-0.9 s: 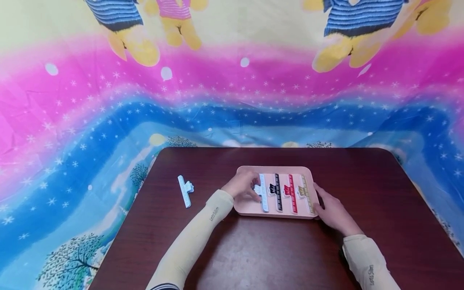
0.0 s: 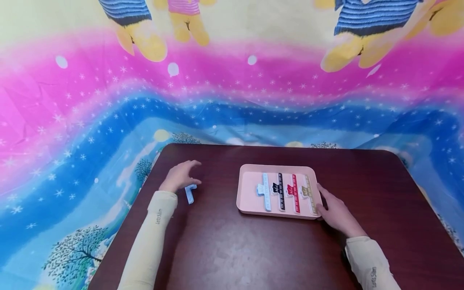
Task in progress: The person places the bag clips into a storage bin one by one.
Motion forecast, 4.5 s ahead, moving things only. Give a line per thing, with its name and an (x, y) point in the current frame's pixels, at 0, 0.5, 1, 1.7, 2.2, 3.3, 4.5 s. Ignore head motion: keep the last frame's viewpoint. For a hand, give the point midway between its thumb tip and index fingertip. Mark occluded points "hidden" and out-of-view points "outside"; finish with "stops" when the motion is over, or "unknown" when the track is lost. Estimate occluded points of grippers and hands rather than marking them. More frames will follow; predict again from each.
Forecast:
pale blue-white bag clip: (189, 192) (189, 190) (197, 184) (200, 176) (203, 176) (227, 182) (248, 186)
left hand: (203, 173) (196, 183) (202, 178) (200, 168) (203, 172) (228, 182) (251, 187)

